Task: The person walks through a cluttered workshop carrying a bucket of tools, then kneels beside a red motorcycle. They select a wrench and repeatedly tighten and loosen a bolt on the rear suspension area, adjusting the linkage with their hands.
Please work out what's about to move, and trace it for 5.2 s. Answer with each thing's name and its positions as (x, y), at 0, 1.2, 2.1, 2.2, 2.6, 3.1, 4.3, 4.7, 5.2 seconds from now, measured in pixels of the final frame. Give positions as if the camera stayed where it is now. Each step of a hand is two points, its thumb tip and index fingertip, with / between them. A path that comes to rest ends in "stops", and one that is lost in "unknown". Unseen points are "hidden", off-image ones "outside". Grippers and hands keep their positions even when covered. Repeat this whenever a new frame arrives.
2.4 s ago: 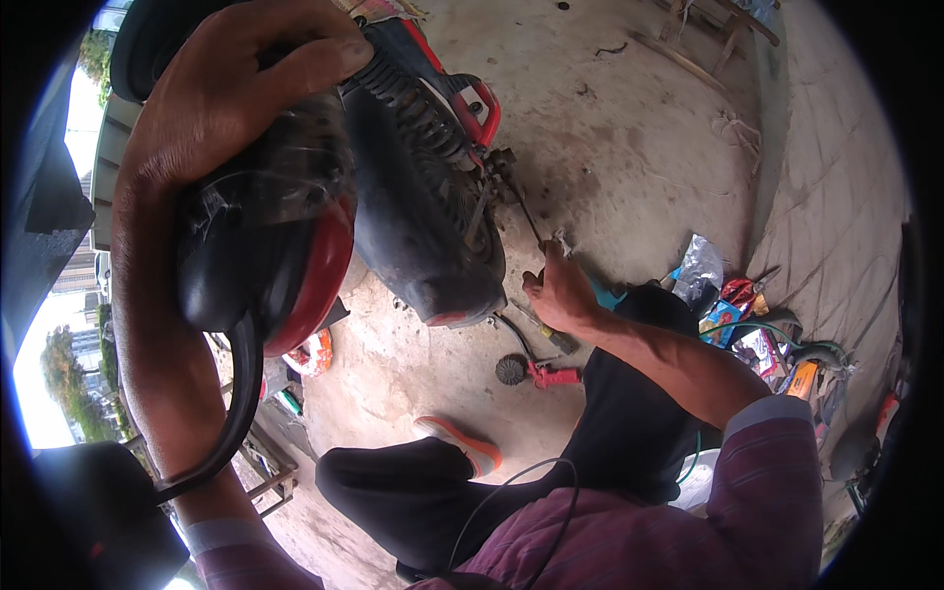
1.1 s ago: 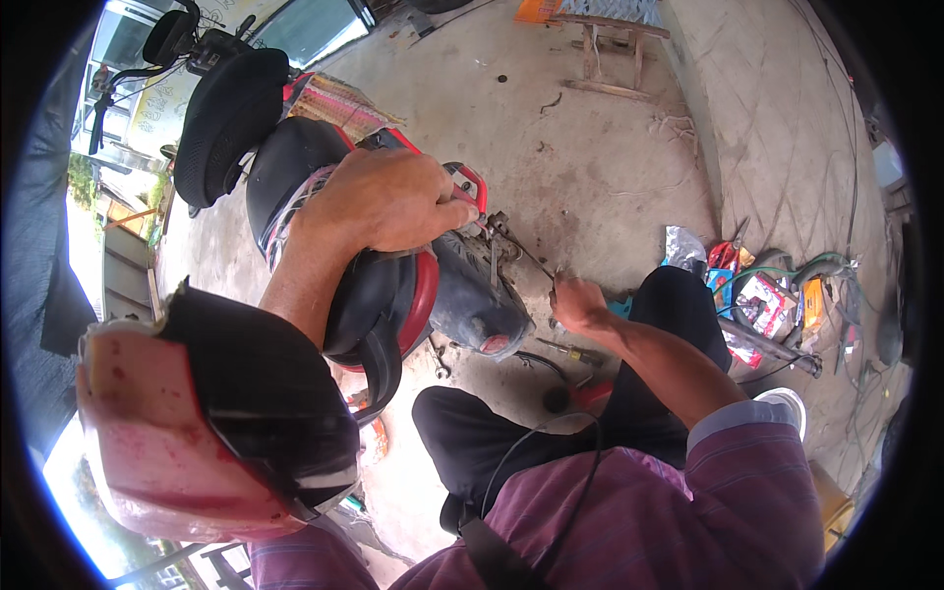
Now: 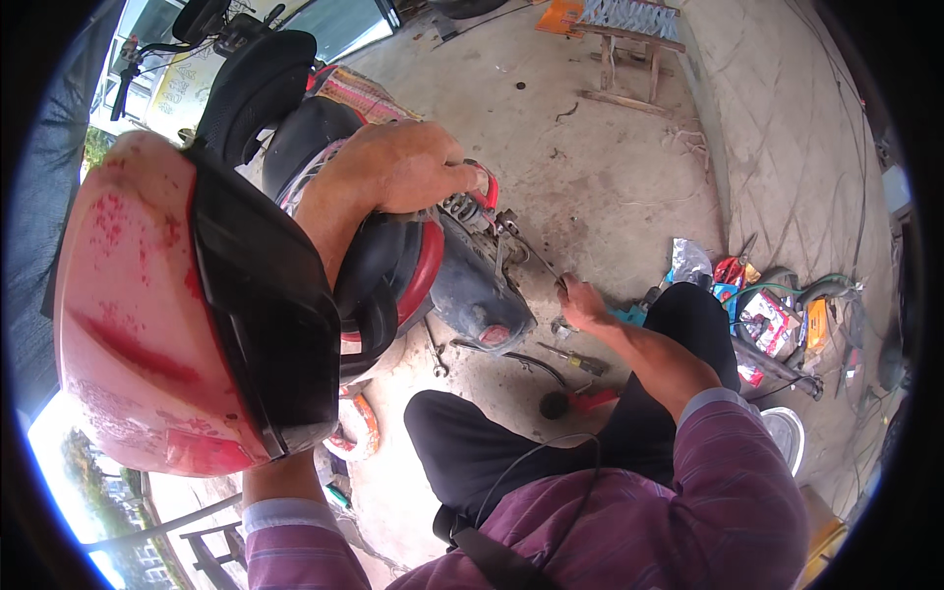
metal wrench with socket head and open end: (543, 263) (535, 241) (546, 261) (559, 255) (528, 230) (527, 265) (514, 239) (521, 254) (522, 235)
left hand: (470, 178)/(437, 178) (465, 181)/(435, 177) (472, 179)/(439, 180) (490, 174)/(456, 172) (474, 175)/(442, 173) (457, 173)/(421, 176) (458, 183)/(428, 185) (466, 180)/(434, 184) (467, 177)/(434, 180)
right hand: (557, 289)/(561, 285) (534, 279)/(543, 288) (568, 310)/(568, 301) (576, 300)/(576, 300) (533, 243)/(537, 249) (544, 296)/(549, 284) (541, 265)/(541, 270) (524, 266)/(529, 269) (540, 261)/(543, 259)

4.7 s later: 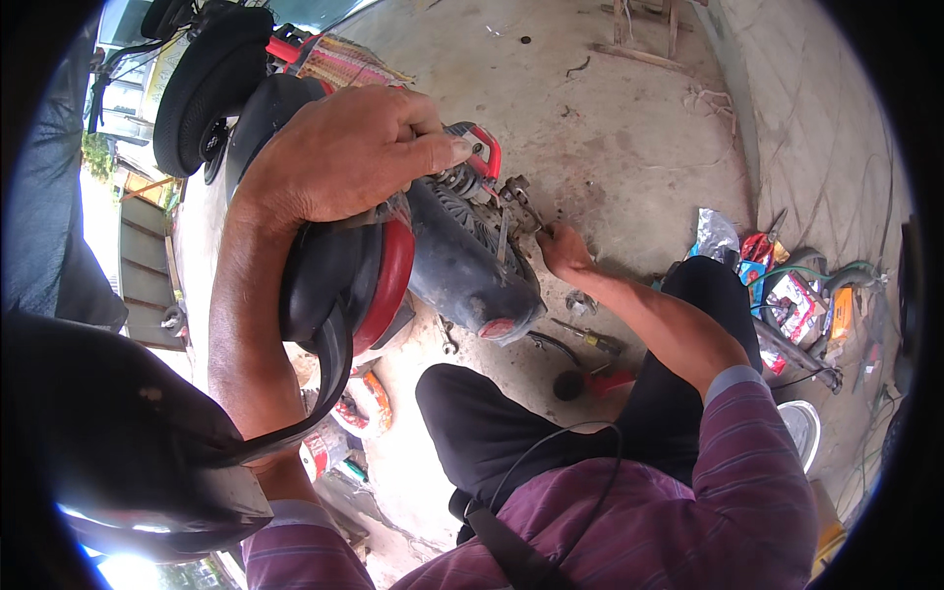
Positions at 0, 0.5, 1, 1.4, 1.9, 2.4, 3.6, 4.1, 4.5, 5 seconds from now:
metal wrench with socket head and open end: (537, 220) (537, 200) (541, 216) (571, 200) (547, 171) (518, 157) (551, 177) (506, 152) (509, 147) (551, 236)
right hand: (540, 234)/(545, 236) (556, 230)/(561, 227) (555, 237)/(556, 235) (568, 220)/(573, 223) (540, 173)/(544, 170) (504, 159)/(523, 166) (550, 178)/(549, 176) (491, 151)/(499, 152) (494, 134)/(501, 147) (581, 265)/(572, 263)

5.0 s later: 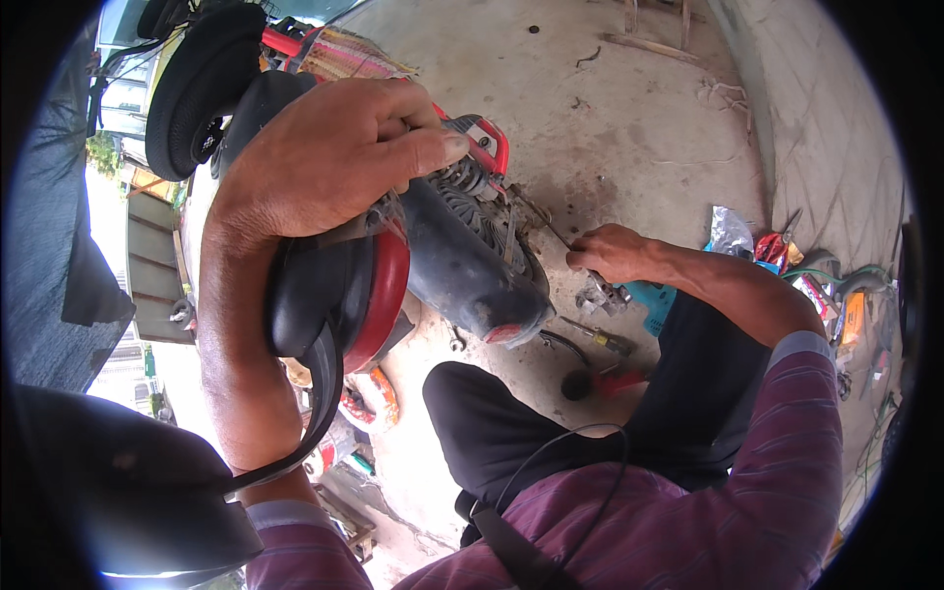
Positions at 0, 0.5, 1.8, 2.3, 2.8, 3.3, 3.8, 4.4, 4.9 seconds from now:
metal wrench with socket head and open end: (558, 235) (584, 209) (554, 201) (505, 110) (608, 211) (558, 204) (557, 213) (539, 201) (575, 199)
left hand: (452, 145)/(419, 151) (460, 141)/(420, 148) (434, 165)/(425, 153) (437, 219)/(457, 146) (438, 161)/(413, 159) (435, 159)/(421, 156) (432, 166)/(412, 157) (413, 176)/(426, 149) (409, 169)/(407, 154)
right hand: (588, 265)/(579, 262) (583, 246)/(563, 227) (579, 208)/(573, 198) (500, 86)/(501, 83) (614, 236)/(627, 233) (586, 223)/(588, 230) (578, 232)/(575, 220) (556, 193)/(554, 189) (583, 210)/(589, 203)

